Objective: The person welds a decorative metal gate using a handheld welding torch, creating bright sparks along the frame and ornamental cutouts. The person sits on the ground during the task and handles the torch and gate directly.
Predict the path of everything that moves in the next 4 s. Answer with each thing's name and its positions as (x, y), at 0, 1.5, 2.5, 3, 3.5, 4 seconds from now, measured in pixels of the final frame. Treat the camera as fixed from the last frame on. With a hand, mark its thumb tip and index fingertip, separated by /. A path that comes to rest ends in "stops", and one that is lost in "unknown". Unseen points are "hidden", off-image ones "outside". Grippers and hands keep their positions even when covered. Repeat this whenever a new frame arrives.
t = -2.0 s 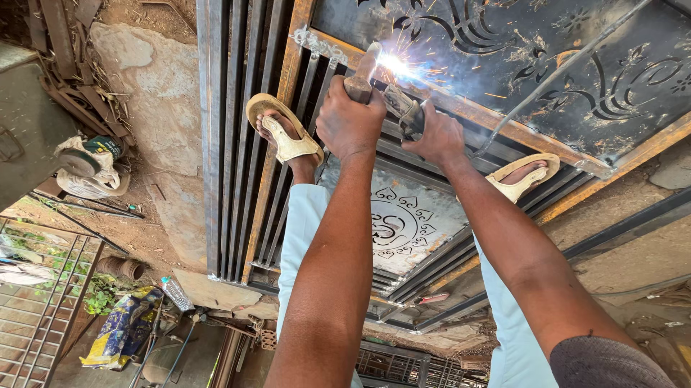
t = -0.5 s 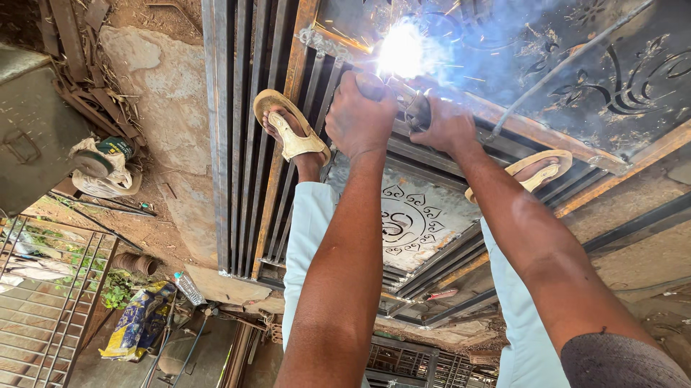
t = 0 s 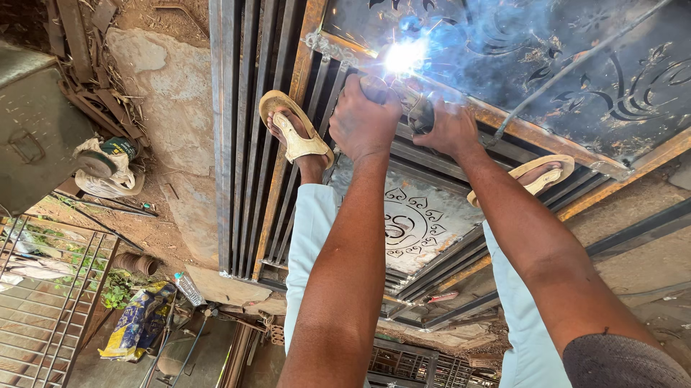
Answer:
welding torch (electrode holder with cable): (418, 110) (417, 72) (375, 93) stops
hammer with wooden handle: (376, 86) (313, 47) (324, 38) (318, 39) (321, 37) (323, 37)
left hand: (387, 92)/(360, 85) (312, 54)/(294, 57) (336, 47)/(301, 39) (329, 46)/(300, 40) (333, 44)/(303, 41) (335, 45)/(304, 39)
right hand: (415, 140)/(439, 90) (394, 99)/(415, 66) (364, 120)/(388, 86) (366, 120)/(391, 85) (366, 121)/(392, 86) (367, 120)/(390, 92)

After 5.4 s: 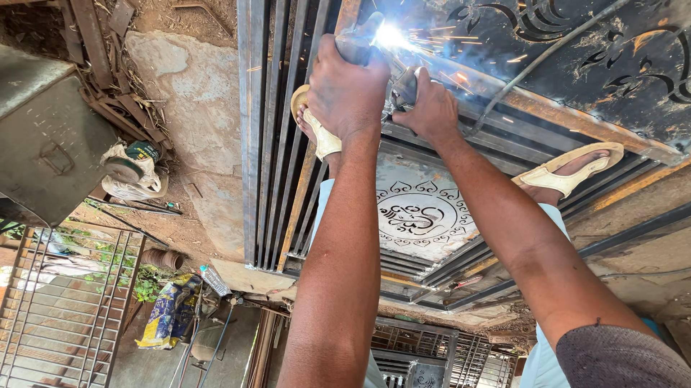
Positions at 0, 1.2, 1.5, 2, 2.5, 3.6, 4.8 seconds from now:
welding torch (electrode holder with cable): (404, 86) (403, 85) (406, 83) (445, 88) (442, 29) (391, 13) (390, 8)
hammer with wooden handle: (357, 42) (355, 44) (356, 46) (352, 61) (324, 68) (355, 60) (352, 56)
left hand: (371, 53)/(333, 45) (373, 46)/(333, 50) (370, 54)/(337, 54) (368, 78)/(340, 69) (335, 76)/(302, 76) (377, 69)/(347, 74) (375, 65)/(344, 72)
right hand: (393, 115)/(419, 77) (396, 115)/(418, 80) (400, 111)/(422, 72) (425, 116)/(453, 84) (418, 55)/(438, 1) (386, 54)/(400, 8) (387, 53)/(404, 3)

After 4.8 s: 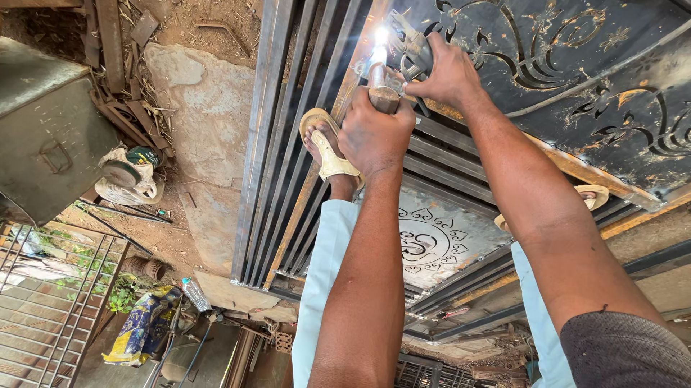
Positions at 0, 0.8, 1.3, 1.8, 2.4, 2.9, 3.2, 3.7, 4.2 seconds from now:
welding torch (electrode holder with cable): (416, 51) (415, 49) (415, 51) (414, 51) (411, 52) (457, 87) (492, 145) (465, 125) (425, 100)
hammer with wooden handle: (381, 86) (382, 89) (384, 90) (385, 88) (383, 88) (381, 90) (369, 99) outside (450, 22)
left hand: (401, 97)/(371, 99) (404, 99)/(374, 99) (405, 102)/(373, 102) (404, 101)/(374, 100) (402, 100)/(372, 99) (405, 108)/(373, 100) (377, 118)/(356, 104) outside (464, 38)/(439, 5)
right hand: (407, 89)/(429, 49) (409, 88)/(429, 45) (411, 84)/(433, 43) (408, 85)/(430, 42) (406, 90)/(429, 39) (429, 118)/(467, 95) (477, 165)/(499, 133) (456, 149)/(480, 122) (417, 122)/(437, 96)

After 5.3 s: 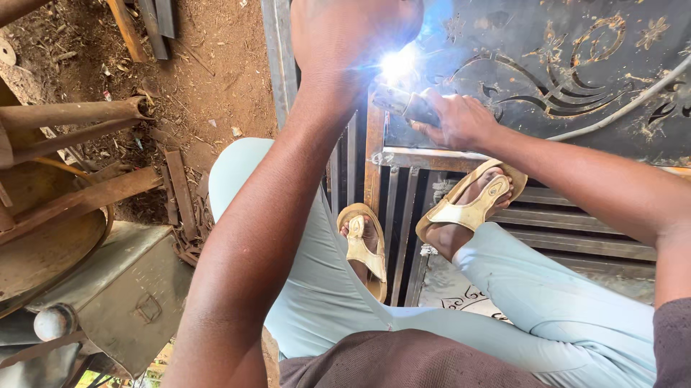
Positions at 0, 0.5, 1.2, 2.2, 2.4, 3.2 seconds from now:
hammer with wooden handle: hidden (412, 14) outside outside stops
right hand: (416, 129)/(431, 105) (416, 119)/(423, 88) (411, 118)/(419, 93) (409, 117)/(417, 84) (407, 117)/(418, 79) (408, 118)/(416, 96)

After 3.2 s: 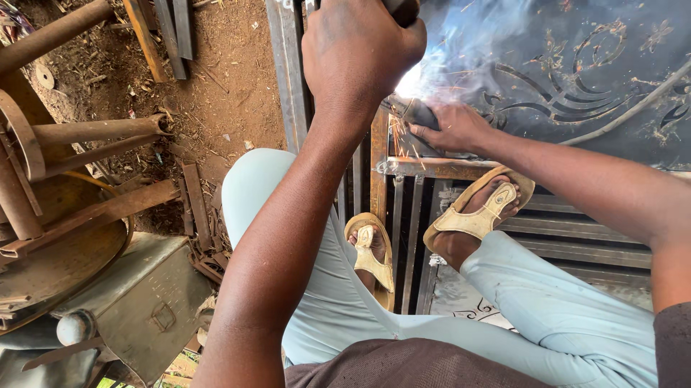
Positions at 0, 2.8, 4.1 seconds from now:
welding torch (electrode holder with cable): (419, 113) (423, 64) (429, 66)
hammer with wooden handle: (402, 10) (399, 2) outside
left hand: (408, 14)/(392, 14) outside outside
right hand: (412, 131)/(420, 108) (414, 81)/(435, 66) (399, 71)/(413, 72)

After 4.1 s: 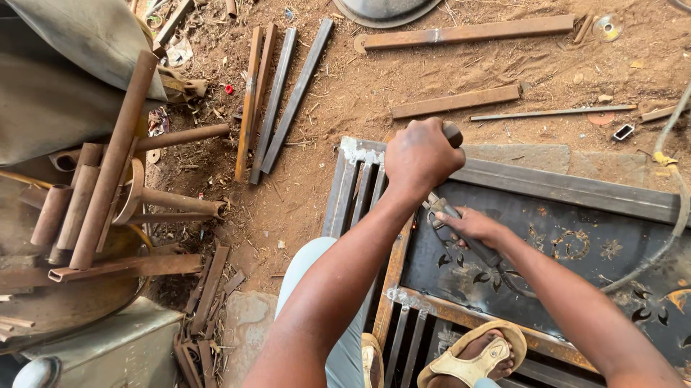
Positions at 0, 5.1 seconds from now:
welding torch (electrode holder with cable): (458, 223) (578, 222)
right hand: (434, 219)/(444, 223) (565, 199)/(578, 195)

